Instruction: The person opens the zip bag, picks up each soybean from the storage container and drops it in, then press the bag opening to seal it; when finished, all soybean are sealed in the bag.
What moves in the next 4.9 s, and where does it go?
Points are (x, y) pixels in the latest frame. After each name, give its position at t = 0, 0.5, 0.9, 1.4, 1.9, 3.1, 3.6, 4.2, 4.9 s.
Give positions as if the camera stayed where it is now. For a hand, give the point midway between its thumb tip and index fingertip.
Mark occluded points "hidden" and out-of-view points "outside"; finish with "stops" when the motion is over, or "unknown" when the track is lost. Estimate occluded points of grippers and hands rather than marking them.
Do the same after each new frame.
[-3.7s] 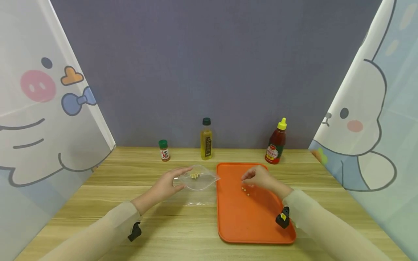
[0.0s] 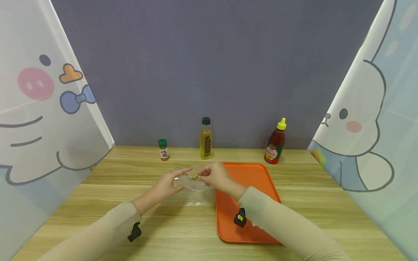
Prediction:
soybean: (244, 190) (244, 190) (244, 190) (244, 190) (244, 190) (245, 189) (243, 173) (223, 165) (193, 172)
right hand: (197, 181) (198, 181) (209, 173) (234, 176) (244, 191) (247, 193) (242, 176) (221, 168) (190, 177)

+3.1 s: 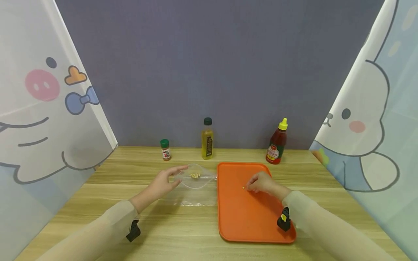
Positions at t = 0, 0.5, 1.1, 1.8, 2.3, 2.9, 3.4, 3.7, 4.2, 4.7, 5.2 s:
soybean: (246, 188) (244, 173) (224, 165) (194, 172) hidden hidden hidden hidden hidden hidden hidden
soybean: (243, 188) (243, 188) (243, 188) (243, 188) (243, 188) (243, 188) (243, 188) (243, 188) (243, 188) (243, 188) (232, 177)
right hand: (248, 193) (244, 176) (222, 168) (192, 176) (195, 179) (208, 169) unknown

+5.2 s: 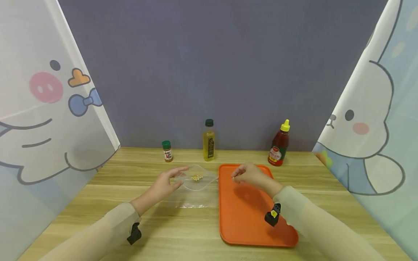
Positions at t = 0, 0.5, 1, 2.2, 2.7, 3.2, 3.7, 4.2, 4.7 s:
soybean: (233, 178) (214, 170) (199, 172) hidden hidden hidden hidden hidden hidden
left hand: (183, 178) (184, 177) (186, 177) (181, 173) (179, 165) (180, 157) (178, 155) (177, 156) (174, 157)
right hand: (233, 182) (212, 173) (197, 176) (216, 176) (210, 172) (213, 162) (214, 156) stops

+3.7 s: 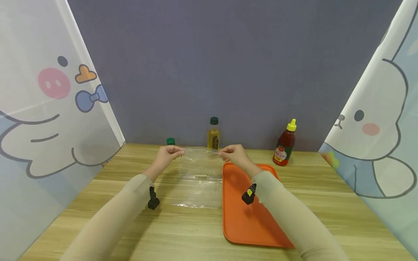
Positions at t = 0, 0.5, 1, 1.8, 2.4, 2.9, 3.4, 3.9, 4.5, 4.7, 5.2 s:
left hand: (182, 153) (181, 154) (178, 155) (208, 154) (214, 160) (211, 161) (209, 161) (203, 160) (194, 160) (191, 160) (185, 160)

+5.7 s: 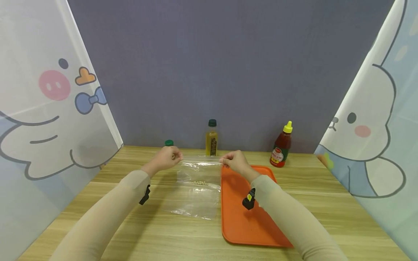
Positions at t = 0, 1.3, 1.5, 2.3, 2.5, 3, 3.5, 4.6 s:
clear plastic zip bag: (197, 187) (189, 192) (186, 192) (187, 189) (187, 190) (186, 192) (184, 196) (184, 196)
left hand: (179, 162) (164, 167) (161, 167) (169, 158) (170, 158) (172, 164) (172, 171) (171, 159)
right hand: (219, 163) (211, 169) (209, 169) (208, 160) (207, 162) (205, 165) (205, 170) (211, 158)

